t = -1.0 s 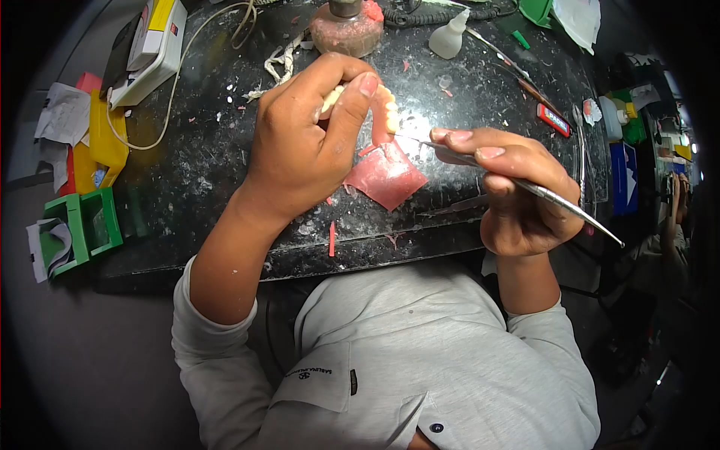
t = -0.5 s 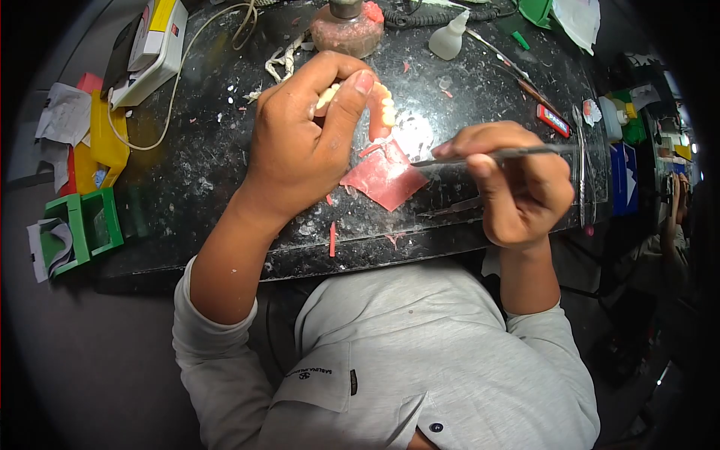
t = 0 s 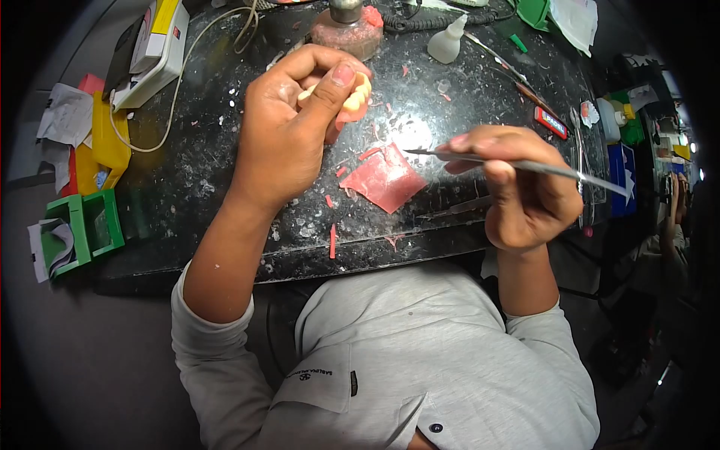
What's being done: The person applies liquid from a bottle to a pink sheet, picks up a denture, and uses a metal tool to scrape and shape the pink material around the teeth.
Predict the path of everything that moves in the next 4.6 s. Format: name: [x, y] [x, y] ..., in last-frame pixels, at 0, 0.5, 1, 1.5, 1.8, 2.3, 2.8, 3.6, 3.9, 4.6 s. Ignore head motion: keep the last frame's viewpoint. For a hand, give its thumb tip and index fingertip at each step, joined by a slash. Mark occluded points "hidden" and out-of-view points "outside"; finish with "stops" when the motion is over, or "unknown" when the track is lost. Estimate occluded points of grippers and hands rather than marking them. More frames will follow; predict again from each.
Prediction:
denture with pink wax gums: [349, 99] [360, 108] [360, 108] [361, 107] [372, 100] [378, 107] [378, 108] [371, 103] [372, 114] [375, 116]
metal wax carving tool: [518, 164] [489, 179] [487, 174] [505, 163] [472, 134] [520, 166] [511, 168] [470, 135] [523, 158] [504, 173]
left hand: [349, 64]/[363, 73] [366, 74]/[379, 85] [366, 76]/[379, 86] [371, 78]/[378, 82] [352, 68]/[372, 72] [353, 74]/[375, 75] [355, 77]/[378, 75] [342, 69]/[365, 72] [347, 74]/[374, 83] [353, 81]/[377, 85]
right hand: [480, 154]/[478, 143] [459, 177]/[461, 146] [457, 168]/[456, 143] [473, 156]/[479, 132] [443, 144]/[446, 141] [518, 170]/[502, 133] [491, 162]/[482, 133] [437, 151]/[440, 148] [506, 150]/[492, 129] [471, 164]/[467, 143]

